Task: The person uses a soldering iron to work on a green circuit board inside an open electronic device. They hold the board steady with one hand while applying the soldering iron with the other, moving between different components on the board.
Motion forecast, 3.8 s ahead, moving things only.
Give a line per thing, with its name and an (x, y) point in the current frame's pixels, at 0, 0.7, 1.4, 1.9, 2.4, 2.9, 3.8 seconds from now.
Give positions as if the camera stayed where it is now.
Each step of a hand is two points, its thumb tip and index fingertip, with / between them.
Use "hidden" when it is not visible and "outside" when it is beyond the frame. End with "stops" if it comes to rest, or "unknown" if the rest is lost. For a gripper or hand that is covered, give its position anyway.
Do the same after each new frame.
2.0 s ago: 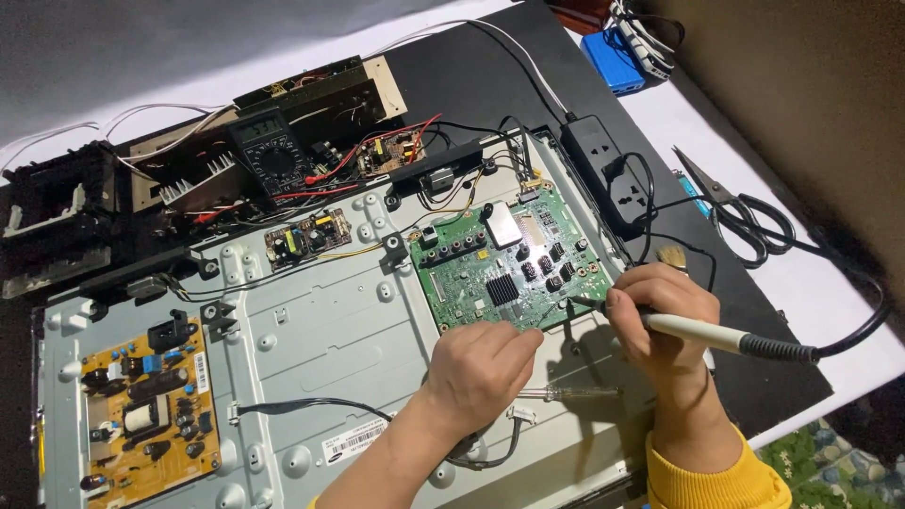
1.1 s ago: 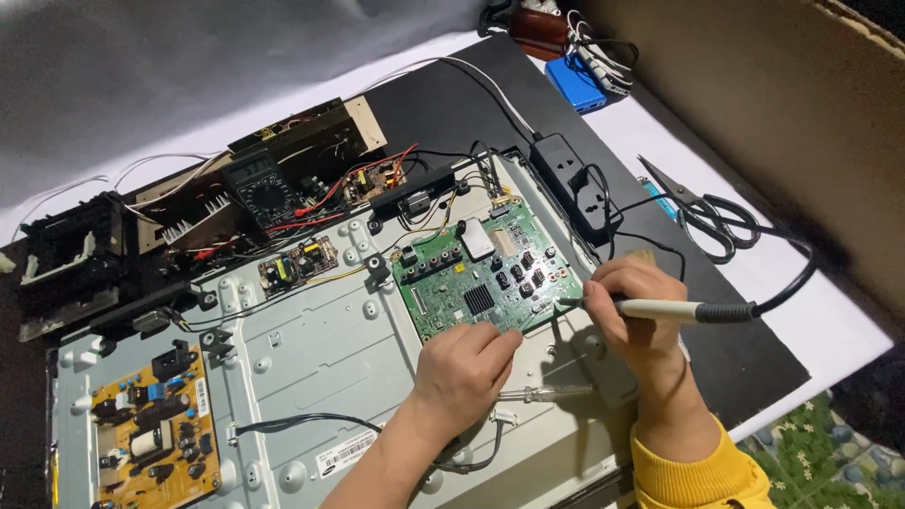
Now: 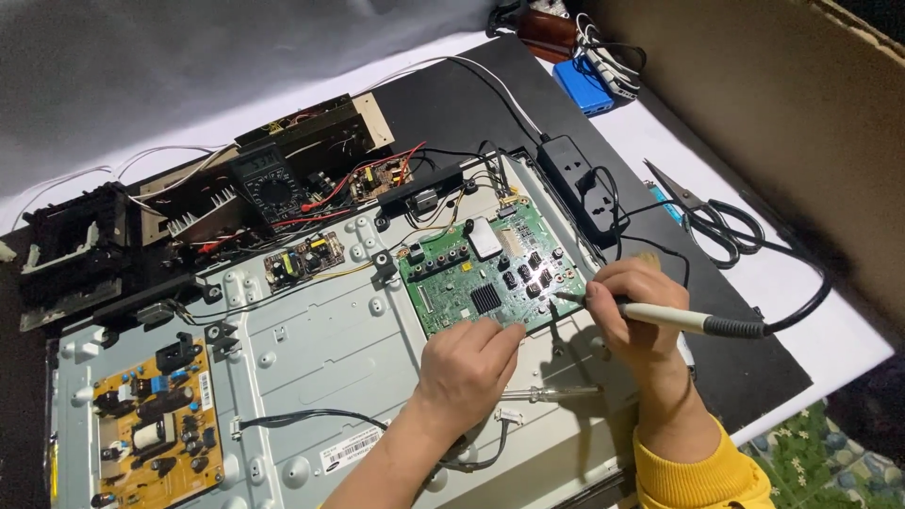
white-handled soldering iron: (660, 315) (645, 309) (645, 310) (651, 311) (654, 302) (649, 303) (642, 306)
left hand: (516, 328)/(520, 333) (520, 325)/(521, 349) (517, 332)/(518, 368) (523, 331)/(529, 359) (491, 281)/(498, 271) (489, 272)/(501, 266) (488, 270)/(500, 266)
right hand: (589, 284)/(594, 299) (578, 279)/(585, 296) (576, 281)/(585, 297) (583, 279)/(590, 296) (585, 266)/(586, 289) (583, 268)/(586, 291) (577, 270)/(581, 294)

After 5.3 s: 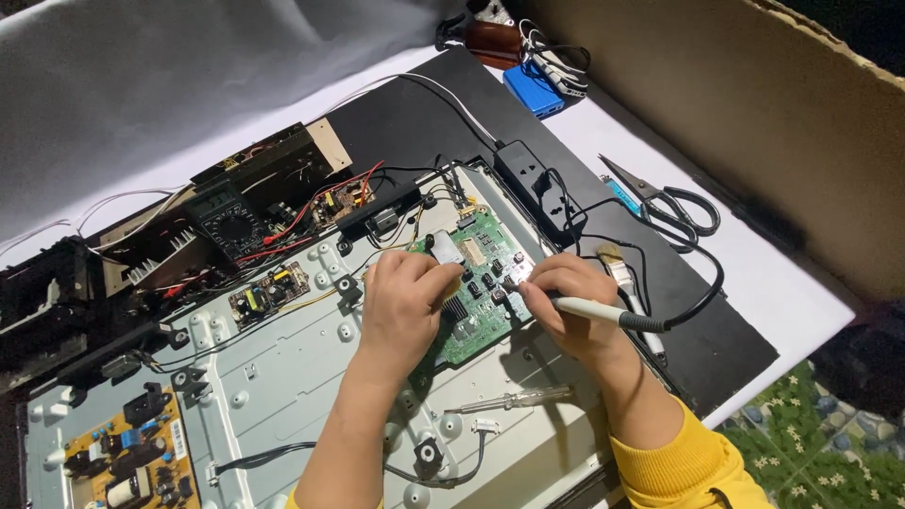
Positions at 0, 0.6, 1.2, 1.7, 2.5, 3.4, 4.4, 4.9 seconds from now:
white-handled soldering iron: (584, 308) (582, 308) (579, 310) (656, 303) (610, 290) (613, 292) (608, 289) (604, 287)
left hand: (454, 277)/(461, 275) (470, 285)/(477, 294) (469, 290)/(478, 294) (481, 294)/(491, 297) (488, 291)/(494, 288) (481, 290)/(490, 286) stops
right hand: (519, 280)/(527, 296) (519, 276)/(524, 296) (515, 279)/(524, 297) (584, 260)/(582, 287) (547, 259)/(551, 277) (549, 259)/(550, 274) (548, 258)/(550, 268) (541, 258)/(545, 272)

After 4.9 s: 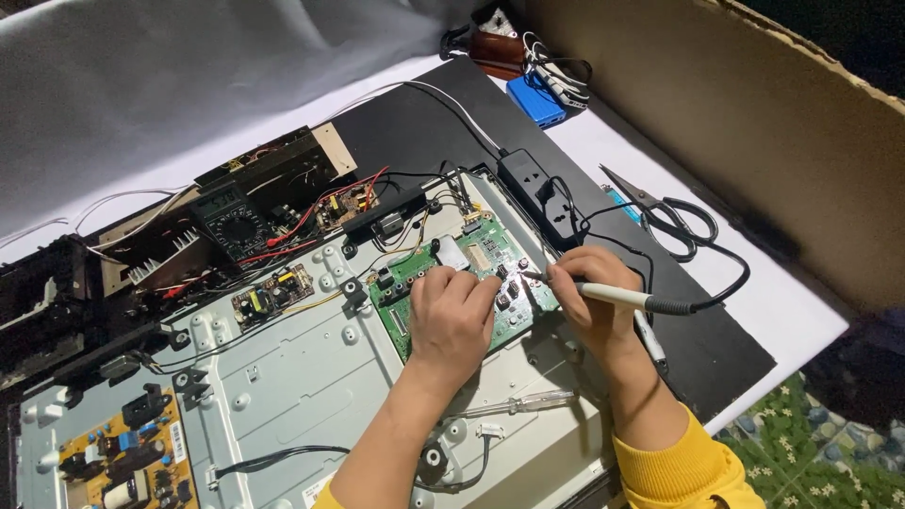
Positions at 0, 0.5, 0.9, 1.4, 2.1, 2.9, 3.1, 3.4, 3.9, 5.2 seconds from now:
left hand: (489, 291)/(497, 286) (484, 286)/(492, 281) (485, 288)/(494, 284) (486, 289)/(494, 283) (482, 287)/(492, 283) (484, 289)/(494, 285) (483, 288)/(493, 284) (480, 287)/(493, 285) (487, 296)/(500, 299) (504, 316)/(501, 322)

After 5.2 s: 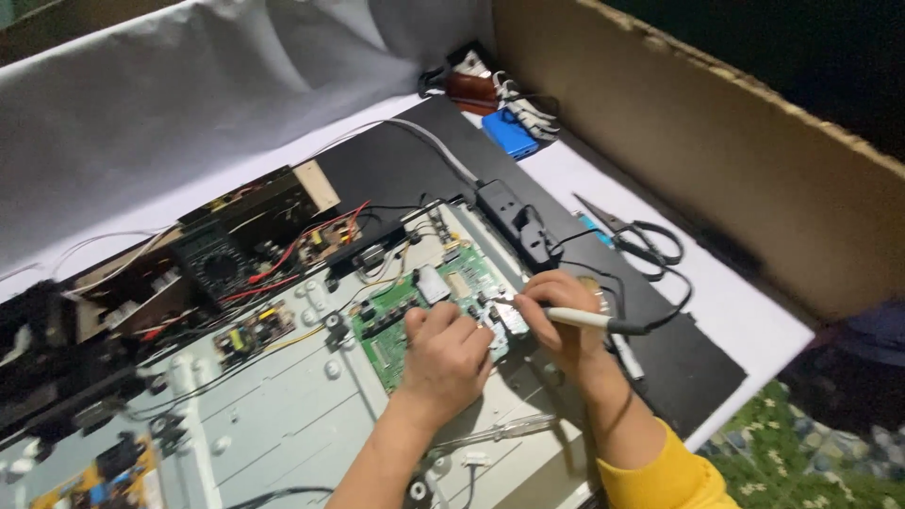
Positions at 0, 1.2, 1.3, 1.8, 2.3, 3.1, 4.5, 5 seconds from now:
white-handled soldering iron: (573, 317) (602, 317) (610, 320) (604, 321) (615, 326) (622, 301) (597, 308) (595, 308)
yellow solder wire spool: hidden (482, 338) (487, 343) (506, 351) (509, 353) hidden hidden hidden
left hand: (484, 341)/(482, 348) (483, 320)/(490, 312) (489, 327)/(496, 316) (508, 334)/(514, 319) (513, 336)/(519, 322) (479, 327)/(482, 324) (477, 325)/(481, 322) (476, 322)/(479, 317)
right hand: (513, 293)/(518, 306) (538, 317)/(530, 290) (550, 316)/(543, 314) (537, 324)/(533, 315) (550, 316)/(542, 321) (556, 279)/(560, 279) (532, 284)/(537, 297) (532, 284)/(535, 296)

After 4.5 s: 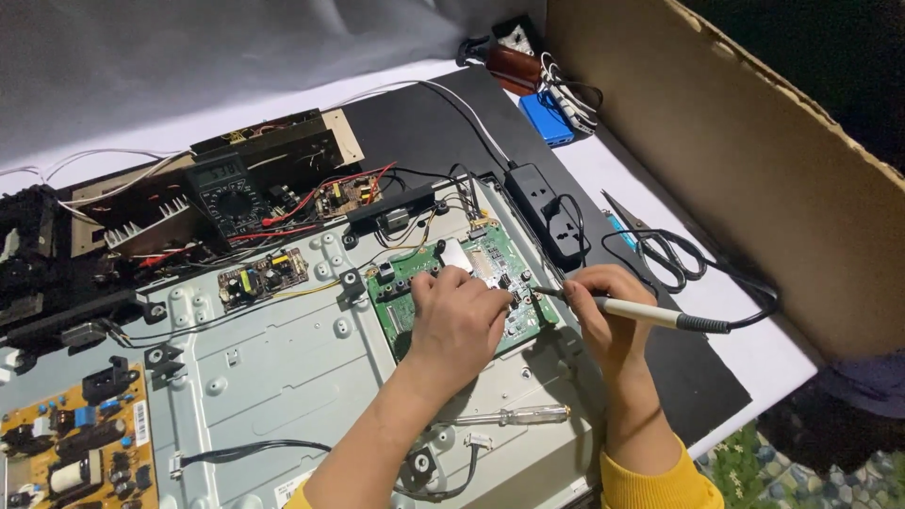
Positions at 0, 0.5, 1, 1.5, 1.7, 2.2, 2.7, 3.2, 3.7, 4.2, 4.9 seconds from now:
white-handled soldering iron: (631, 310) (628, 309) (624, 309) (644, 314) (643, 313) (640, 311) (638, 311) (664, 322) (651, 318) stops
left hand: (503, 307)/(508, 305) (502, 304)/(506, 300) (501, 306)/(505, 299) (507, 312)/(512, 310) (503, 309)/(510, 308) (504, 308)/(513, 308) (508, 308)/(514, 309) (506, 321)/(520, 319) (506, 317)/(518, 314) stops
right hand: (566, 275)/(568, 289) (566, 275)/(566, 287) (563, 276)/(563, 287) (585, 275)/(583, 299) (584, 273)/(583, 299) (580, 273)/(581, 296) (579, 271)/(580, 295) (600, 284)/(603, 314) (590, 281)/(591, 312) stops

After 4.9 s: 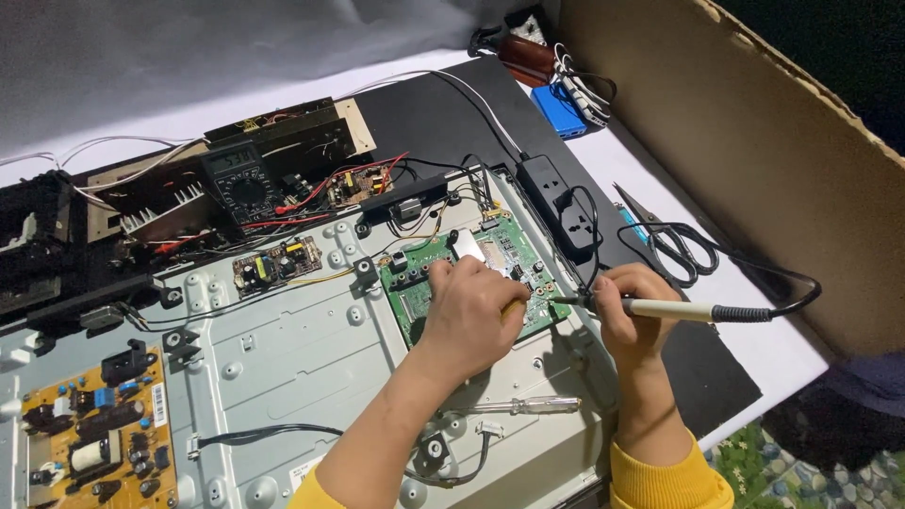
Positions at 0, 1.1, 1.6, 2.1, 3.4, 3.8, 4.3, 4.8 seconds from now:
white-handled soldering iron: (660, 308) hidden hidden hidden (726, 367) (747, 369) (743, 364) (700, 367)
yellow solder wire spool: (509, 307) hidden hidden hidden (372, 489) outside (349, 459) hidden

